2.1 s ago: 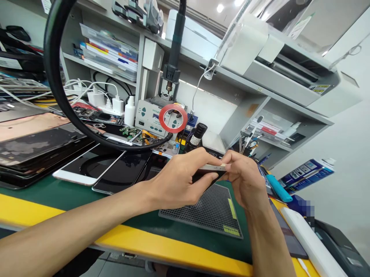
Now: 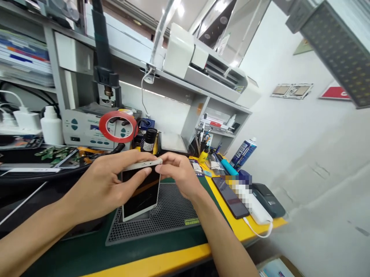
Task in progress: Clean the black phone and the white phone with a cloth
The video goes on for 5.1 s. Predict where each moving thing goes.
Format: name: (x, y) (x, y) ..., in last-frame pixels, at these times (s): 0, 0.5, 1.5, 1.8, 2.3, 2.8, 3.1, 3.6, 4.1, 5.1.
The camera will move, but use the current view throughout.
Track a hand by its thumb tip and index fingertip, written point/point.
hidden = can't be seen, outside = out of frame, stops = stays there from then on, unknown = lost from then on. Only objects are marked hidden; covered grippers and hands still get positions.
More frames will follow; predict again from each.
white smartphone: (142, 190) (144, 176) (135, 177) (136, 178) (137, 182) (132, 183) (133, 179) (133, 195) (138, 196) (132, 195)
small white cloth: hidden hidden hidden (195, 158) (154, 162) (131, 185) (110, 209) (133, 177) (157, 160) (130, 183)
left hand: (150, 175)/(158, 161) (152, 171)/(150, 157) (141, 156)/(155, 171) (136, 153)/(158, 173) (133, 157)/(156, 175) (134, 159)/(146, 172) (133, 159)/(140, 174) (133, 158)/(152, 182) (133, 160)/(158, 185) (132, 157)/(146, 183)
right hand: (156, 169)/(155, 167) (161, 159)/(160, 156) (196, 163)/(199, 164) (194, 156)/(195, 159) (156, 161)/(157, 162) (134, 186)/(132, 190) (117, 206)/(113, 214) (136, 176)/(136, 177) (158, 159)/(159, 158) (134, 182)/(134, 186)

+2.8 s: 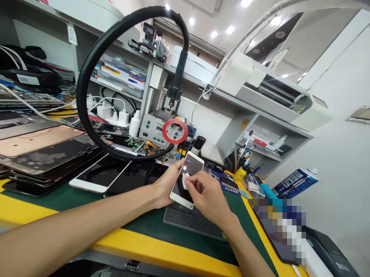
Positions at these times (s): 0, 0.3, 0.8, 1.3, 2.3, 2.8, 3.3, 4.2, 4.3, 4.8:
white smartphone: (186, 179) (187, 176) (188, 189) (192, 191) (186, 188) (188, 190) (186, 181) (188, 189) (188, 188) (187, 185)
small white cloth: (186, 180) (173, 194) (189, 174) (207, 165) (186, 179) (198, 172) (175, 193) (200, 172) (194, 176) (179, 207)
left hand: (189, 160)/(198, 174) (189, 160)/(193, 173) (191, 159)/(203, 184) (193, 161)/(207, 187) (189, 158)/(199, 183) (189, 159)/(204, 184) (189, 158)/(188, 180) (189, 159)/(202, 183) (189, 159)/(201, 183) (190, 160)/(193, 181)
right hand: (189, 182)/(186, 185) (178, 193)/(174, 198) (193, 174)/(190, 175) (209, 165)/(207, 164) (189, 178)/(188, 182) (200, 171)/(199, 173) (178, 194)/(177, 197) (201, 170)/(201, 173) (196, 175)/(196, 178) (179, 200)/(181, 207)

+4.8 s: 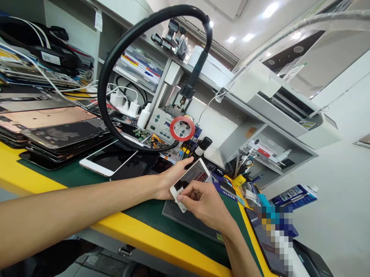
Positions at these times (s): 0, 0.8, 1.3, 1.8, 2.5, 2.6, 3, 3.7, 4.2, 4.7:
small white cloth: (180, 202) (207, 174) (195, 184) (183, 203) (204, 179) (207, 176) (204, 176) (187, 202) (196, 192) (206, 175)
left hand: (196, 158)/(196, 179) (195, 157)/(204, 182) (193, 157)/(203, 183) (197, 158)/(201, 182) (194, 157)/(204, 182) (194, 157)/(204, 182) (194, 155)/(205, 181) (195, 156)/(199, 178) (195, 156)/(204, 178) (194, 155)/(205, 180)
right hand: (181, 195)/(182, 202) (206, 168)/(207, 174) (194, 180)/(197, 186) (183, 203)/(186, 206) (204, 176)/(206, 181) (207, 173)/(209, 177) (204, 172)/(206, 177) (188, 205)/(189, 209) (196, 190)/(198, 193) (206, 175)/(209, 178)

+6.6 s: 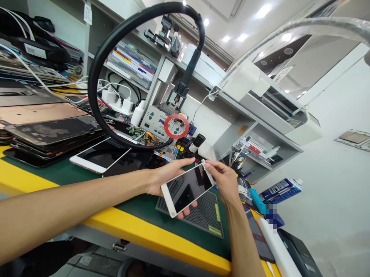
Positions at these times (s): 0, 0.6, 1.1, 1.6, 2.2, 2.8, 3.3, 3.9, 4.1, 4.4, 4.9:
white smartphone: (188, 189) (185, 188) (182, 176) (183, 164) (181, 164) (183, 165) (183, 160) (185, 160) (185, 161) (186, 163) (186, 166)
small white cloth: (204, 164) (194, 166) (180, 171) (168, 181) (166, 180) (170, 181) (175, 186) (186, 193) (187, 191) (193, 181) (196, 175)
left hand: (195, 158)/(203, 190) (195, 154)/(201, 184) (189, 147)/(193, 172) (185, 146)/(190, 167) (185, 149)/(191, 165) (184, 147)/(192, 166) (184, 142)/(196, 158) (186, 143)/(201, 158) (185, 143)/(201, 157) (186, 144)/(199, 158) (189, 146)/(201, 159)
right hand: (206, 164)/(204, 162) (199, 169)/(194, 166) (186, 178)/(177, 173) (175, 186)/(164, 181) (172, 188)/(162, 183) (173, 190)/(165, 188) (180, 191)/(175, 193) (187, 190)/(184, 192) (187, 189)/(185, 188) (193, 179)/(190, 177) (197, 172)/(194, 170)

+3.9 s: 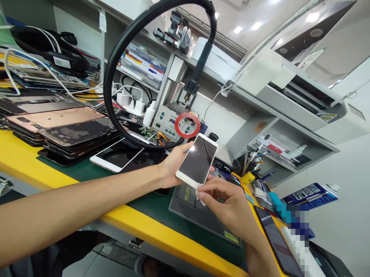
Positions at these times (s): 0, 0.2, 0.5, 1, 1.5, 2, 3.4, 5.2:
white smartphone: (197, 161) (197, 162) (199, 163) (199, 167) (200, 169) (201, 174) (201, 191) (203, 169)
small white cloth: (200, 196) (200, 193) (206, 183) (209, 177) (219, 169) (229, 165) (221, 164) (185, 185)
left hand: (198, 143)/(214, 158) (197, 142)/(214, 158) (198, 144)/(212, 158) (201, 145)/(215, 160) (202, 148)/(217, 168) (203, 151)/(221, 174) (208, 165)/(217, 201) (205, 151)/(210, 175)
right hand: (200, 193)/(197, 195) (201, 192)/(198, 190) (207, 181)/(203, 179) (210, 174)/(207, 172) (221, 167)/(219, 163) (233, 163)/(231, 159) (224, 165)/(222, 163) (187, 195)/(183, 192)

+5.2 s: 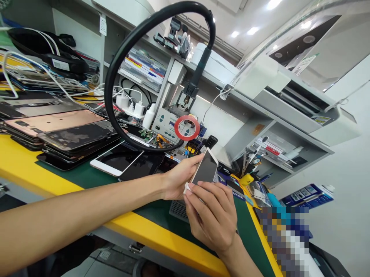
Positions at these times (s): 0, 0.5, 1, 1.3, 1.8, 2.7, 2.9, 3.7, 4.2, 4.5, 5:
white smartphone: (204, 172) (203, 165) (198, 157) (197, 159) (198, 162) (199, 184) (199, 188) (198, 188) (198, 178) stops
small white cloth: (187, 189) (191, 185) (200, 179) (206, 180) (213, 174) (214, 174) (222, 169) (235, 168) (246, 175) (268, 172) hidden
left hand: (206, 154)/(211, 178) (198, 148)/(218, 165) (194, 143)/(211, 154) (195, 145)/(210, 154) (199, 147)/(206, 156) (208, 166)/(200, 193) (211, 168)/(205, 190) (213, 170)/(207, 189) (209, 163)/(202, 183) (208, 160)/(200, 180) (209, 162)/(199, 182)
right hand: (189, 198)/(185, 195) (192, 196)/(188, 193) (199, 189)/(198, 185) (207, 189)/(206, 188) (216, 175)/(212, 176) (215, 176)/(212, 172) (223, 170)/(220, 166) (240, 163)/(233, 164) (248, 170)/(247, 171) (270, 164)/(269, 166) unknown

